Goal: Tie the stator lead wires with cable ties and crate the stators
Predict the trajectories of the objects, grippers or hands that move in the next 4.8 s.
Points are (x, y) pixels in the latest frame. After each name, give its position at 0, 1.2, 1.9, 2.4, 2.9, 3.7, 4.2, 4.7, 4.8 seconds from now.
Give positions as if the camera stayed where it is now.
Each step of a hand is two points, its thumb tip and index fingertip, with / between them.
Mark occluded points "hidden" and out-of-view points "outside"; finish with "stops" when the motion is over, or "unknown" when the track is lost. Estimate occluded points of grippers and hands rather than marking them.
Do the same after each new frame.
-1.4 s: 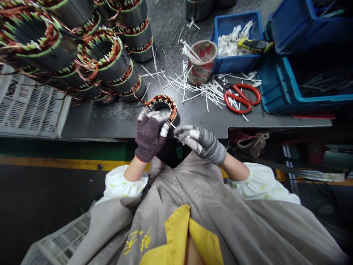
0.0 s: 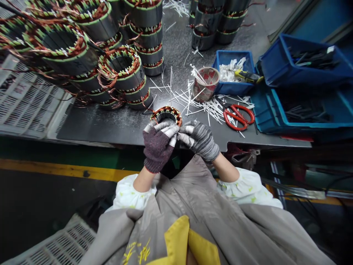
copper-wound stator: (166, 120) (175, 121) (179, 126) (170, 122) (172, 122) (170, 122) stops
red-handled scissors: (236, 114) (236, 114) (232, 113) (246, 106) (225, 116) (199, 129) (197, 137) (214, 130) (226, 122)
white cable tie: (178, 133) hidden (180, 126) (169, 121) hidden hidden (171, 125) hidden hidden
left hand: (174, 136)/(178, 128) (178, 140)/(179, 136) (180, 138)/(180, 136) (171, 132)/(170, 132) (171, 132)/(170, 132) (171, 134)/(169, 134) (163, 132)/(167, 127) (163, 132)/(168, 129) (166, 135)/(169, 129)
right hand: (175, 133)/(175, 134) (172, 128)/(170, 131) (230, 121)/(238, 110) (238, 118)/(241, 109) unknown

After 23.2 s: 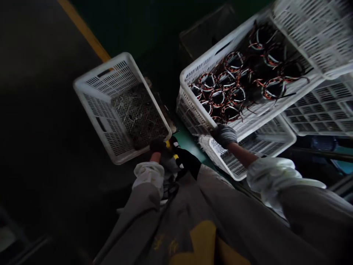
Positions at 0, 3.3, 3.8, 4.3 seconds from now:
white slotted plastic crate: (126, 110) (183, 142) (185, 148) (188, 158)
right hand: (211, 131)/(214, 129) (225, 177)/(227, 176) (225, 223)/(224, 218) outside

